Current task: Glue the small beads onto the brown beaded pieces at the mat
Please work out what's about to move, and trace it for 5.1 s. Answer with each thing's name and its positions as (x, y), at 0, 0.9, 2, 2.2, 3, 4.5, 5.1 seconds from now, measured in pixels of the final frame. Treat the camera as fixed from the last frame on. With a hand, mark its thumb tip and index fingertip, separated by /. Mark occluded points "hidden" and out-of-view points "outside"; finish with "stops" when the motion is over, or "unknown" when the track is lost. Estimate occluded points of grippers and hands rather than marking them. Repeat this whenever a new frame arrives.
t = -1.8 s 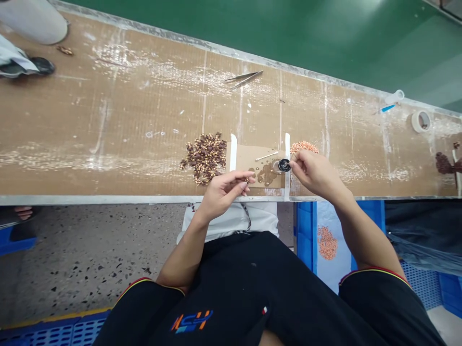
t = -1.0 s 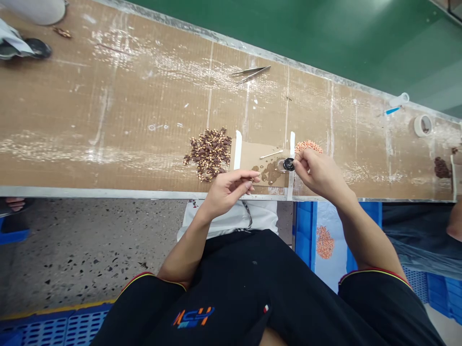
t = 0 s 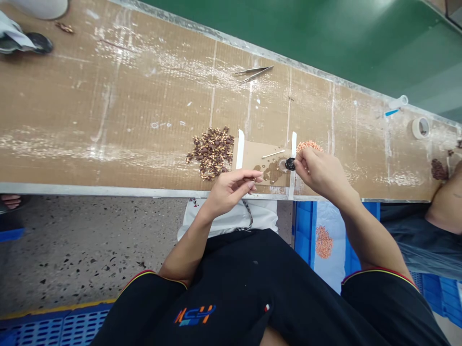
brown beaded piece: (255, 180) (259, 179) (273, 188) (272, 188) (269, 187) (267, 191) (298, 181)
small orange bead: (295, 161) (299, 171) (269, 187) (268, 187) hidden hidden hidden
left hand: (256, 184)/(263, 176) (261, 184)/(262, 175) (272, 193)/(275, 184) (271, 193)/(275, 183) (268, 192)/(271, 182) (266, 194)/(263, 191) (208, 171)/(210, 162)
right hand: (294, 161)/(297, 166) (299, 171)/(301, 180) (269, 187)/(271, 197) (267, 188)/(270, 196) (266, 187)/(265, 194) (263, 192)/(265, 200) (295, 183)/(293, 189)

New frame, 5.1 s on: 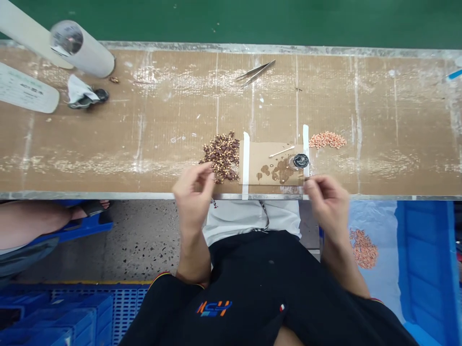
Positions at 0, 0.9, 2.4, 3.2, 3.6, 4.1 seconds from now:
brown beaded piece: (306, 179) outside stops
small orange bead: hidden hidden (319, 154) (314, 160) (307, 158) (306, 158)
left hand: (216, 175)/(217, 166) (201, 158)/(200, 157) (266, 177)/(270, 166) (266, 180)/(271, 169) stops
right hand: (307, 182)/(306, 188) (450, 168)/outside (318, 156)/(323, 160) (313, 161)/(320, 166) (307, 159)/(314, 164) (306, 159)/(312, 164)

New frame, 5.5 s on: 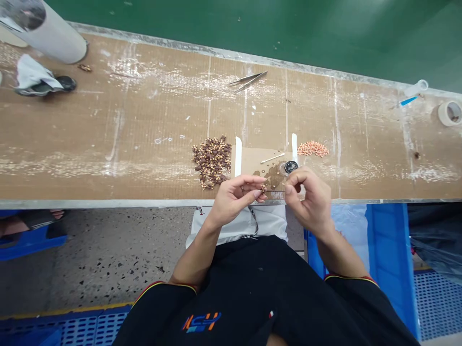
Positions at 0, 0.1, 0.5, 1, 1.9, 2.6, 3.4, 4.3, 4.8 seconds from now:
brown beaded piece: (262, 188) (264, 188) (262, 190) (263, 196) stops
small orange bead: (285, 185) (278, 192) (269, 199) (270, 203) (259, 198) (257, 196) hidden hidden hidden
left hand: (265, 192)/(266, 183) (266, 192)/(265, 185) (262, 190)/(262, 182) (264, 197)/(262, 185) (263, 204)/(256, 193) (264, 201)/(259, 192) (259, 201)/(259, 191) (259, 200)/(263, 194) (259, 199)/(258, 198)
right hand: (285, 182)/(289, 192) (280, 190)/(283, 200) (270, 200)/(271, 207) (272, 204)/(273, 210) (260, 196)/(263, 204) (257, 195)/(260, 204) (249, 198)/(258, 204) (259, 198)/(262, 203) (252, 198)/(261, 203)

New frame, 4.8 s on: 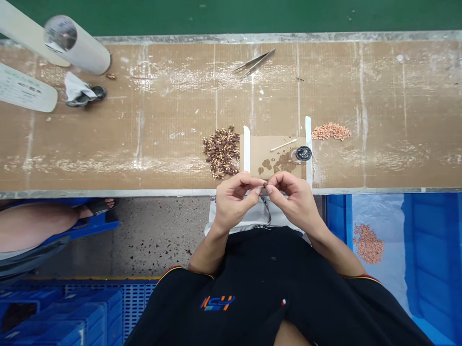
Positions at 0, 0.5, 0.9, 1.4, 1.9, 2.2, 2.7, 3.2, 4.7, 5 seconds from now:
brown beaded piece: (263, 185) (263, 185) (287, 191) (448, 144) outside stops
brown beaded piece: hidden hidden hidden hidden (225, 192) (230, 178) hidden hidden (263, 174) (263, 174)
left hand: (266, 187)/(265, 186) (266, 188)/(262, 188) (223, 177)/(225, 175) (209, 162)/(208, 166) (223, 186)/(220, 187) (229, 178)/(228, 181) (257, 184)/(265, 184) (273, 178)/(275, 168) (268, 178)/(269, 171) (269, 178)/(270, 171)
right hand: (258, 186)/(270, 192) (258, 187)/(268, 193) (288, 190)/(293, 198) (438, 153)/(451, 153) outside (372, 142)/(372, 143) (321, 141)/(323, 146) (320, 148)/(324, 153) (323, 155)/(322, 163) (316, 158)/(317, 165)

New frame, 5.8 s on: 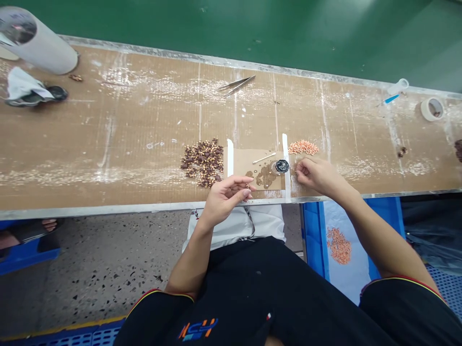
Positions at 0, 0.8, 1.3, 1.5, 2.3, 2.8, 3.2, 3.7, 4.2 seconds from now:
small orange bead: (296, 172) (287, 166) (286, 166) (285, 165) (285, 166) (285, 166) (285, 166) (295, 158) (289, 174)
right hand: (298, 173)/(302, 176) (288, 167)/(291, 170) (288, 167)/(291, 170) (287, 167)/(290, 170) (288, 167)/(289, 170) (288, 167)/(289, 169) (288, 165)/(289, 169) (290, 161)/(299, 167) (291, 173)/(301, 185)

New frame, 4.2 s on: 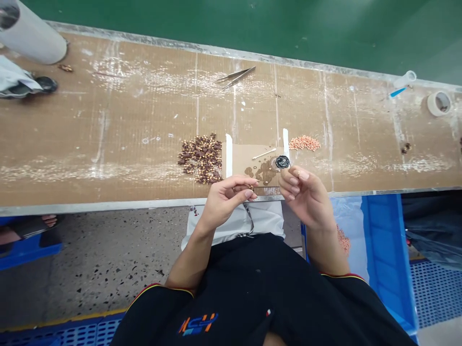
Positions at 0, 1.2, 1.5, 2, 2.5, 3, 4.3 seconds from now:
brown beaded piece: (252, 187) (257, 198) (256, 198) (253, 199) (252, 198) (252, 196) (364, 164)
small orange bead: (290, 170) (260, 198) (258, 198) hidden hidden hidden hidden
left hand: (258, 191)/(257, 184) (263, 204)/(262, 196) (262, 204)/(262, 194) (257, 205)/(261, 196) (256, 201)/(255, 196) (251, 199)/(252, 198) (195, 180)/(195, 178)
right hand: (293, 170)/(302, 182) (259, 198)/(263, 206) (257, 198)/(262, 205) (251, 201)/(259, 207) (253, 198)/(255, 205) (249, 198)/(259, 204) (358, 171)/(358, 175)

